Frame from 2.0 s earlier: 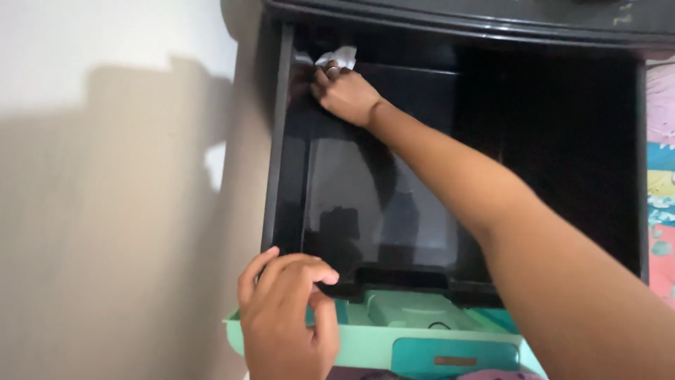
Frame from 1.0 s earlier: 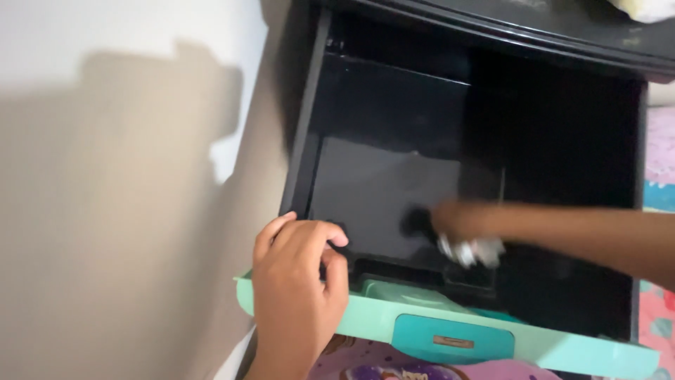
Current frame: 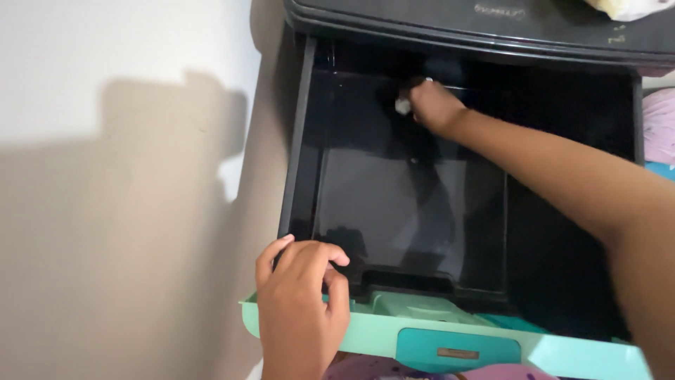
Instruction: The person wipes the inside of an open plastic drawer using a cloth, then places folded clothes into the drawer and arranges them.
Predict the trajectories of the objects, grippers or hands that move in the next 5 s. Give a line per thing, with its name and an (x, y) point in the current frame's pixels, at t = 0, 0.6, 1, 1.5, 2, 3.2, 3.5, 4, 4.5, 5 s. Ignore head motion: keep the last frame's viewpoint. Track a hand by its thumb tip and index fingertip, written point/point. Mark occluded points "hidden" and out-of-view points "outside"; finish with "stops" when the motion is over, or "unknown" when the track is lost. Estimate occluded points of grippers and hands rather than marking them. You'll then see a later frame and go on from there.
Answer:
crumpled white wipe: (406, 103) (393, 108) (362, 94) (356, 161) (495, 275) (372, 259) (442, 275) (514, 233) (475, 200) (493, 159)
left hand: (328, 264)/(338, 259) (328, 268)/(338, 263) (332, 272)/(342, 265) (329, 269)/(339, 263) (324, 272)/(339, 270) (301, 291)/(314, 292) (300, 290)/(314, 294) (484, 266)/(488, 171) (483, 174)/(484, 181) (485, 111)/(484, 107)
right hand: (419, 111)/(408, 106) (401, 109)/(393, 107) (376, 102)/(363, 93) (355, 150)/(348, 151) (460, 257)/(461, 255) (385, 261)/(373, 257) (440, 275)/(442, 273) (522, 222)/(503, 212) (581, 265)/(583, 211) (610, 278)/(633, 237)

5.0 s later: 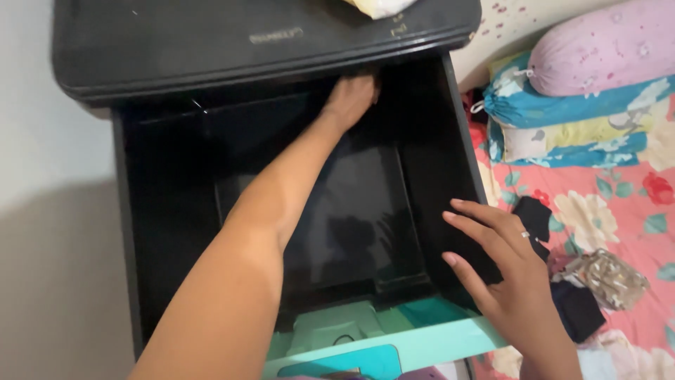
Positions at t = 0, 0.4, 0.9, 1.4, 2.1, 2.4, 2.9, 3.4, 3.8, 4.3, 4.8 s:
crumpled white wipe: (377, 145) (385, 111) (410, 259) (406, 256) (386, 273) (381, 223) (388, 256) (399, 292) (378, 279) (420, 263) (410, 254)
left hand: (370, 93)/(369, 90) (377, 98)/(380, 106) (397, 259)/(413, 257) (396, 271)/(414, 269) (380, 269)/(382, 261) (378, 232)/(385, 223) (380, 253)/(384, 243) (396, 279)/(400, 271) (372, 267)/(382, 261) (413, 263)/(424, 258) (403, 258)/(411, 247)
right hand: (447, 258)/(451, 215) (449, 258)/(452, 221) (437, 254)/(436, 224) (440, 255)/(437, 230) (440, 254)/(437, 229) (440, 255)/(438, 230) (435, 252)/(431, 228) stops

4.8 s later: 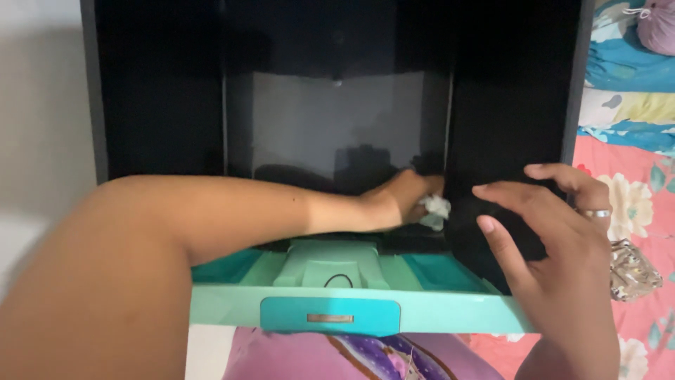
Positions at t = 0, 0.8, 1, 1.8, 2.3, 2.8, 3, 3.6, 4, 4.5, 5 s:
crumpled white wipe: (435, 211) (421, 241) (400, 243) (520, 140) (612, 131) (441, 169) (434, 236) (612, 195) outside outside outside
left hand: (426, 213)/(438, 204) (428, 232)/(434, 232) (396, 237)/(418, 227) (537, 157)/(551, 134) (649, 130)/(650, 93) (430, 168)/(450, 157) (431, 236)/(446, 230) (625, 207)/(635, 163) outside (244, 45)/outside (221, 273)/(238, 246)
right hand: (481, 216)/(485, 189) (477, 216)/(479, 193) (481, 218)/(484, 194) (604, 225)/outside outside (535, 230)/(643, 174) (537, 225)/(629, 174) (583, 227)/outside (555, 166)/outside (420, 168)/(412, 71) (429, 310)/(445, 291)

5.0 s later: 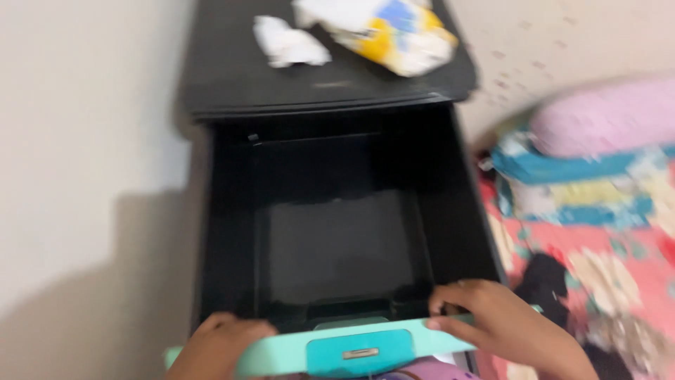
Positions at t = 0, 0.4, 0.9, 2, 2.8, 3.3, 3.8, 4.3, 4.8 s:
folded pale blue garment: hidden outside outside outside outside outside (667, 289) (575, 149) (357, 100)
folded pink garment: hidden hidden hidden hidden hidden hidden (632, 256) (503, 156) (287, 142)
folded pale yellow garment: hidden hidden hidden hidden hidden hidden (629, 243) (495, 144) (266, 124)
left hand: (264, 364)/(273, 339) (377, 329)/(376, 269) (662, 248)/outside outside outside/(567, 345) (589, 373)/(575, 359) (633, 232)/(650, 257) (528, 114)/(571, 114) (248, 88)/(324, 67)
right hand: (428, 327)/(437, 315) (479, 307)/(487, 258) outside outside outside outside outside (593, 136)/(599, 110) (400, 178)/(368, 93)

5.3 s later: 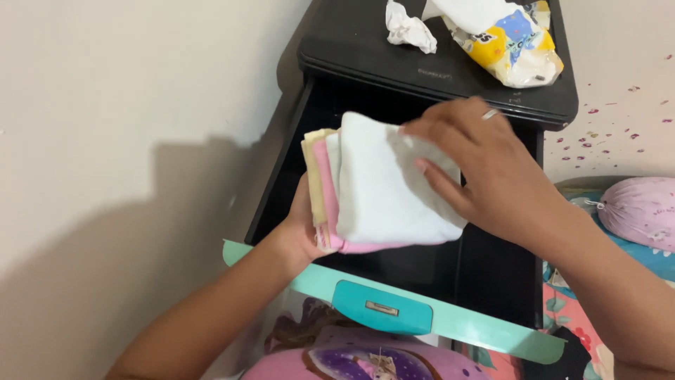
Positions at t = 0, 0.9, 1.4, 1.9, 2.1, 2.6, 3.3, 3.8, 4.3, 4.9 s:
folded pale blue garment: (399, 182) (494, 92) (447, 197) (408, 234) (408, 245) (412, 255) (389, 221) stops
folded pink garment: (326, 190) (403, 155) (365, 117) (366, 125) (368, 127) (376, 127) (372, 132) (375, 133) (513, 113) (407, 232)
folded pale yellow garment: (312, 177) (341, 141) (297, 119) (299, 125) (302, 124) (309, 128) (321, 133) (322, 133) (368, 120) (367, 127)
left hand: (333, 147)/(380, 154) (358, 117)/(401, 123) (313, 103)/(359, 97) (311, 109)/(359, 105) (313, 108)/(362, 106) (324, 113)/(370, 113) (339, 114)/(384, 121) (335, 111)/(385, 117) (322, 94)/(371, 82) (322, 102)/(371, 100)
right hand: (420, 169)/(411, 122) (531, 90)/(526, 76) (450, 198)/(453, 185) (432, 253)/(419, 239) (433, 268)/(417, 255) (424, 287)/(405, 271) (381, 182)/(371, 125) (394, 179)/(373, 125) (527, 100)/(523, 103) (420, 239)/(416, 231)

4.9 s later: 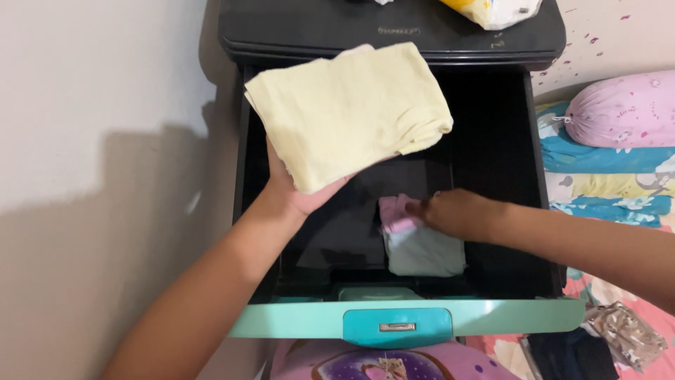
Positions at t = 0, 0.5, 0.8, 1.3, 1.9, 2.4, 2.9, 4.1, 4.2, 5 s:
folded pink garment: (406, 213) (415, 223) (418, 230) (433, 241) (433, 241) (433, 241) (433, 241) hidden hidden hidden
folded pale yellow garment: (348, 114) (367, 129) (367, 130) (378, 138) (378, 144) (394, 149) (560, 64) (431, 238) stops
folded pale blue and peach clothes: (356, 50) (377, 66) (377, 67) (381, 74) (386, 83) (385, 85) (346, 127) (374, 129) stops
left hand: (285, 94)/(346, 78) (312, 105)/(362, 103) (313, 107)/(363, 103) (328, 111)/(380, 106) (329, 111)/(386, 109) (334, 108)/(393, 110) (311, 88)/(367, 72) (304, 106)/(372, 89) (305, 106)/(371, 92) (313, 107)/(369, 96)
right hand: (421, 218)/(414, 208) (434, 248)/(406, 239) (446, 270)/(410, 247) (398, 188)/(380, 102) (405, 175)/(381, 107) (433, 131)/(450, 104) (614, 3)/outside (469, 232)/(441, 209) (467, 228)/(439, 202) (451, 233)/(439, 224)

